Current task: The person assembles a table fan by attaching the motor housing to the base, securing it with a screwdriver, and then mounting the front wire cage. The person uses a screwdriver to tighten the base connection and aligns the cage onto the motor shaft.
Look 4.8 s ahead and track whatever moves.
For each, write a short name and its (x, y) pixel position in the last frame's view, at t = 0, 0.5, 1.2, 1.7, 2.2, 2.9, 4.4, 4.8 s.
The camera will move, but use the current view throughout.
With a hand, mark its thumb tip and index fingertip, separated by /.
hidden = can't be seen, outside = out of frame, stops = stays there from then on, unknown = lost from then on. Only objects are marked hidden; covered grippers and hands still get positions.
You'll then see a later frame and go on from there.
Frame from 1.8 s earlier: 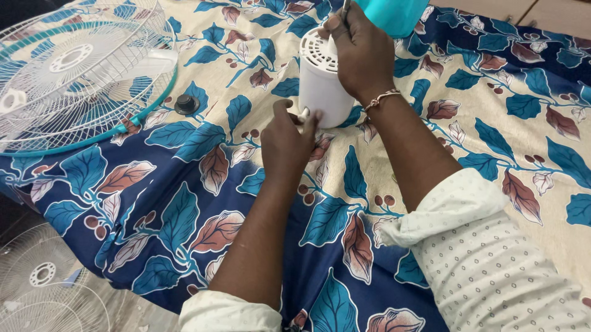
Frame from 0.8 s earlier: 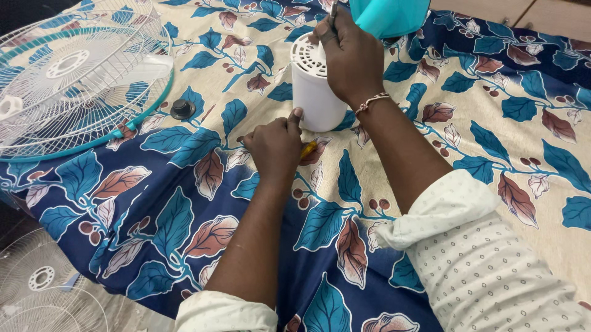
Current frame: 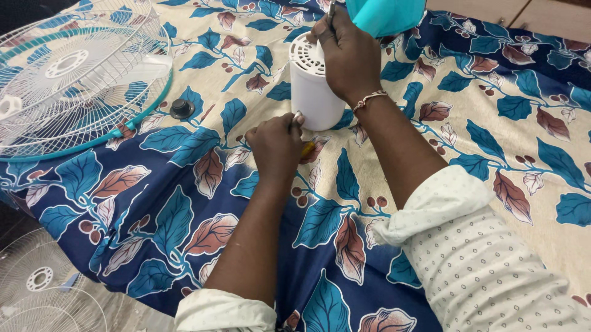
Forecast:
left hand: (299, 119)/(296, 126) (304, 129)/(283, 111) (304, 123)/(300, 118) (306, 126)/(290, 115) (293, 110)/(288, 129) (290, 111)/(291, 134) (291, 111)/(284, 127) (297, 118)/(289, 124)
right hand: (320, 21)/(320, 27) (305, 46)/(321, 22) (312, 48)/outside (312, 47)/outside (307, 46)/outside (308, 45)/outside stops

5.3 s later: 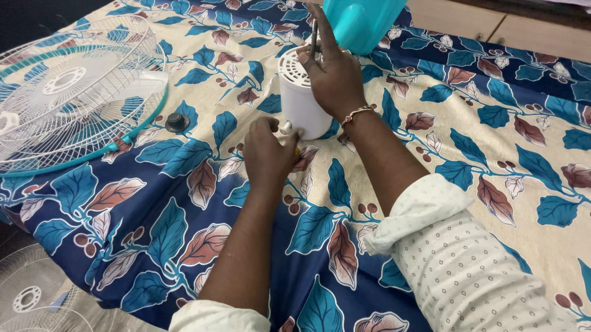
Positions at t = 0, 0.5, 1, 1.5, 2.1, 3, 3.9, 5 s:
left hand: (297, 131)/(276, 127) (285, 120)/(282, 137) (291, 126)/(282, 131) (285, 120)/(280, 140) (292, 128)/(283, 137) (284, 135)/(280, 128) (292, 130)/(285, 128) (295, 130)/(283, 134)

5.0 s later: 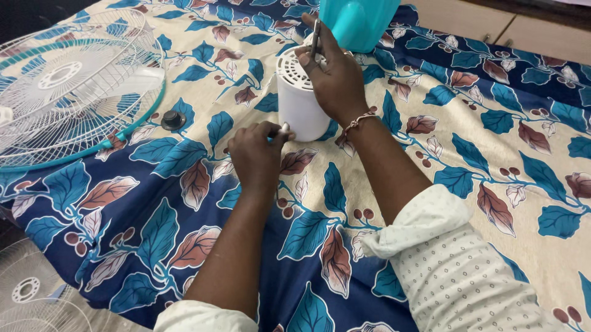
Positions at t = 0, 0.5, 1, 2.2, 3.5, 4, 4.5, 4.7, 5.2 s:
white wire fan cage: (60, 75) (60, 75) (60, 75) (60, 75) (60, 75) (65, 83) (69, 81) (66, 66) (89, 28)
white plastic locking nut: (4, 115) (4, 115) (4, 115) (4, 115) (4, 115) (4, 115) (4, 115) (6, 115) outside
small white oscillation knob: (284, 129) (285, 126) (285, 128) (283, 130) (285, 143) stops
left hand: (293, 131)/(280, 134) (287, 123)/(277, 137) (288, 132)/(278, 131) (284, 128)/(275, 141) (129, 130)/(84, 101) (97, 127)/(87, 111) (94, 122)/(89, 117) (91, 123)/(83, 114) (109, 127)/(105, 120)
right hand: (301, 55)/(309, 14) (298, 57)/(305, 17) (300, 57)/(305, 18) (299, 63)/(304, 24) (229, 164)/(218, 131) (227, 164)/(217, 137) (228, 165)/(221, 139) (229, 159)/(223, 139) (219, 54)/(228, 44)

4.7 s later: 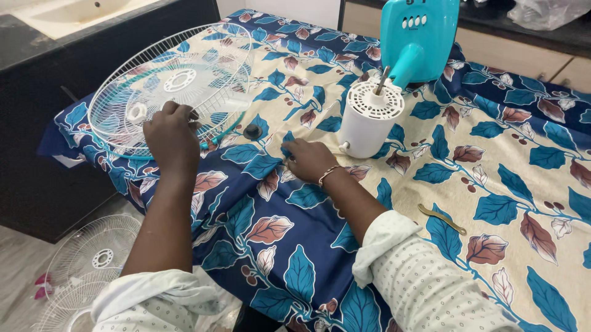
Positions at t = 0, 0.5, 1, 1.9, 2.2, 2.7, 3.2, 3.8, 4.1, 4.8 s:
white wire fan cage: (180, 80) (213, 55) (240, 26) (368, 69) (365, 74) (364, 83) (362, 99) (363, 109) stops
white plastic locking nut: (137, 113) (155, 82) (171, 59) (369, 123) (377, 123) (377, 129) (358, 117) (334, 94) (368, 73) (365, 100)
left hand: (195, 123)/(192, 116) (221, 126)/(220, 121) (234, 142)/(243, 134) (249, 90)/(228, 73) (254, 92)/(254, 81) (376, 135)/(385, 105) (358, 137)/(363, 109) (340, 111)/(340, 85) (372, 88)/(371, 59) (359, 113)/(364, 81)
right hand: (288, 163)/(285, 145) (305, 78)/(306, 71) (359, 51)/(381, 37) (501, 99)/(487, 74) (498, 93)/(488, 77) (487, 102)/(478, 79) (483, 92)/(475, 86) (481, 91)/(506, 76) (397, 85)/(406, 61) (374, 112)/(375, 90)

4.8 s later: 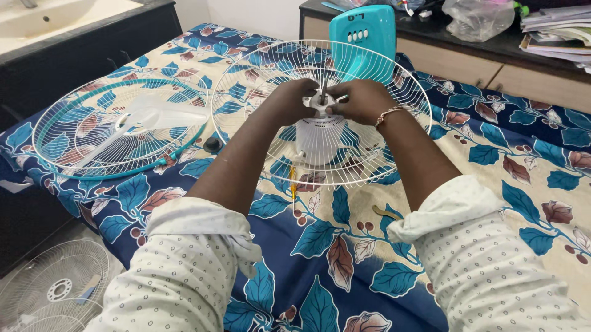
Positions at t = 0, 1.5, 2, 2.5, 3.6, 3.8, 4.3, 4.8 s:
left hand: (317, 116)/(320, 86) (308, 101)/(312, 93) (317, 109)/(312, 92) (317, 109)/(310, 98) (311, 108)/(312, 91) (314, 114)/(311, 91) stops

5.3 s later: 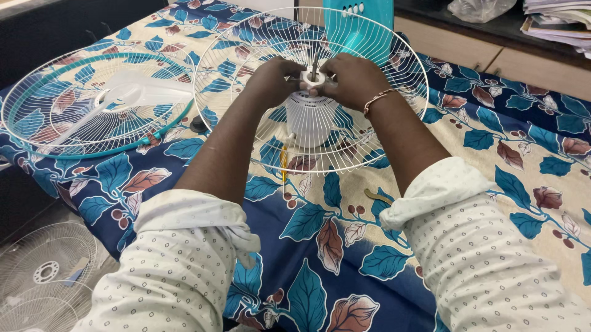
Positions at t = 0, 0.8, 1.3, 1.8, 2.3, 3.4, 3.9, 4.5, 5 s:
right hand: (313, 95)/(327, 74) (314, 112)/(333, 80) (316, 111)/(335, 89) (316, 110)/(334, 91) (314, 111)/(332, 85) (314, 109)/(331, 91) (313, 110)/(334, 89) (315, 108)/(327, 90) (315, 112)/(333, 86)

